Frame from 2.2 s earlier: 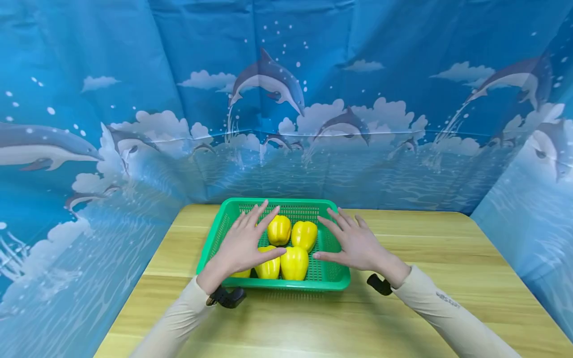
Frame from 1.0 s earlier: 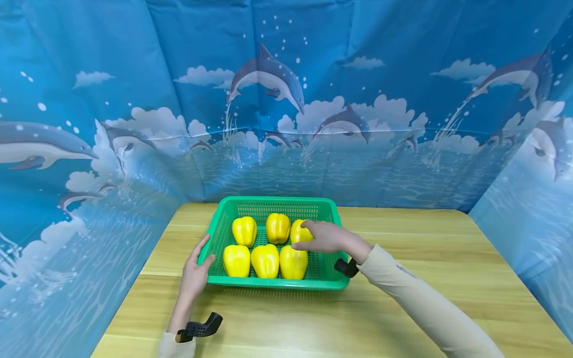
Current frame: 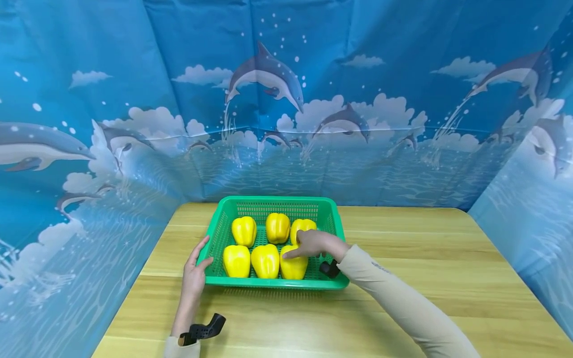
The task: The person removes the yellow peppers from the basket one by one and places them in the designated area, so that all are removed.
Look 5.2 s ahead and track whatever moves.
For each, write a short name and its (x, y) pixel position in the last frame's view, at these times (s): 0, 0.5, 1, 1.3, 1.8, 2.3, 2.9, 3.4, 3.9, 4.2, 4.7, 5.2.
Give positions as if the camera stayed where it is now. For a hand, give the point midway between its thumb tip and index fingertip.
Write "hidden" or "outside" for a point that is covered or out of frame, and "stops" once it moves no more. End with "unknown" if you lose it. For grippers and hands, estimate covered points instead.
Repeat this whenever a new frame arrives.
yellow bell pepper: (294, 263) (293, 263) (294, 262) (293, 261) (293, 262) (293, 262) (294, 260) (293, 254) (293, 240) (295, 231) (299, 224) (307, 218)
right hand: (300, 252) (296, 249) (296, 246) (296, 246) (295, 247) (295, 247) (296, 250) (296, 244) (295, 231) (298, 219) (308, 210) (316, 205)

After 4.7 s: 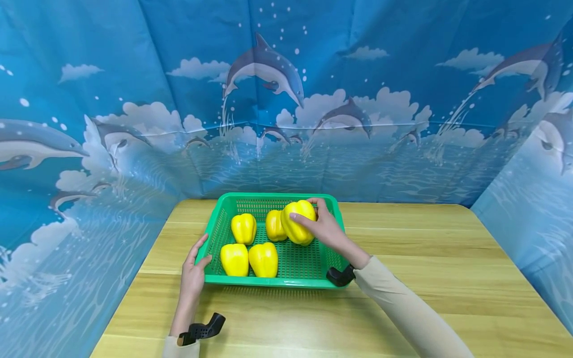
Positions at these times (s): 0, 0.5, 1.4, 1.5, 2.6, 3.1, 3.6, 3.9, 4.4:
yellow bell pepper: (299, 223) (307, 216) (346, 198) (349, 198) (363, 218) (360, 221) stops
right hand: (309, 208) (316, 203) (356, 187) (359, 186) (373, 207) (371, 210) (367, 213) stops

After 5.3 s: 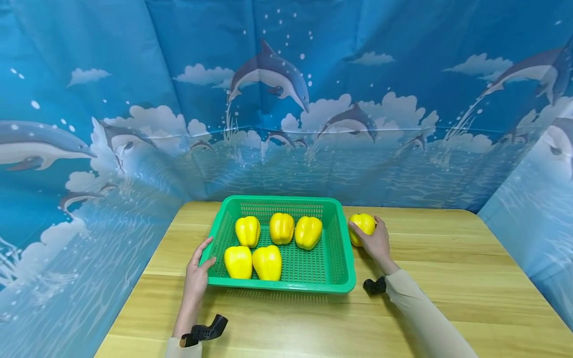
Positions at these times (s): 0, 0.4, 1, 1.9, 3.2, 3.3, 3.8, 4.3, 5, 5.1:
right hand: (374, 219) (379, 217) (380, 199) (320, 197) (315, 218) stops

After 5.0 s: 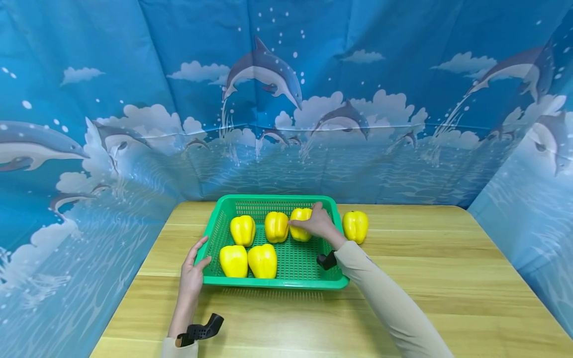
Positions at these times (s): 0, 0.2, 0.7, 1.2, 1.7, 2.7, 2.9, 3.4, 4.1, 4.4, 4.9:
yellow bell pepper: (302, 225) (302, 224) (303, 225) (303, 224) (304, 224) (311, 212) (317, 208) (330, 201) (365, 198) (378, 201) (388, 209)
right hand: (311, 214) (311, 213) (313, 213) (313, 214) (313, 214) (321, 202) (326, 199) (338, 191) (373, 188) (386, 190) (400, 200)

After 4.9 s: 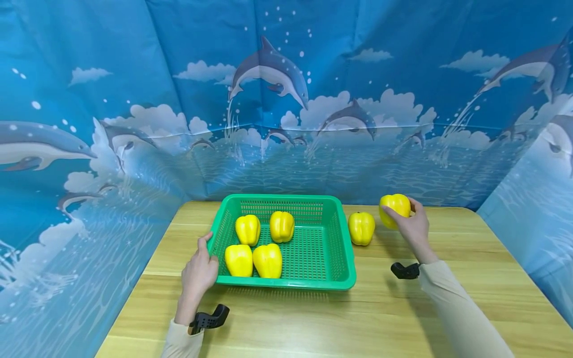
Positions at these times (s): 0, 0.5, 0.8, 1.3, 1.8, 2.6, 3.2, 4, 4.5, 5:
yellow bell pepper: (395, 211) (393, 222) (392, 226) stops
right hand: (407, 201) (405, 214) (404, 217) (404, 220) (404, 220) (413, 214) (392, 204) (325, 217) (292, 235) (278, 243)

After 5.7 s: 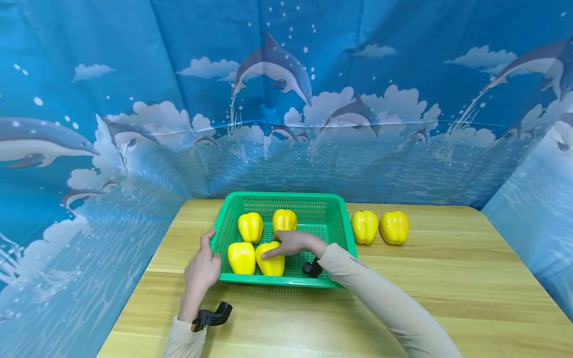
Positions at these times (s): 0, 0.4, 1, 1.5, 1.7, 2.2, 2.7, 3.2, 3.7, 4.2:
yellow bell pepper: (270, 259) (271, 259) (272, 259) (271, 257) (271, 257) (274, 252) (274, 242) (277, 226) (284, 219) (301, 213)
right hand: (277, 248) (276, 251) (277, 251) (277, 245) (277, 245) (281, 239) (283, 228) (286, 216) (294, 208) (310, 201)

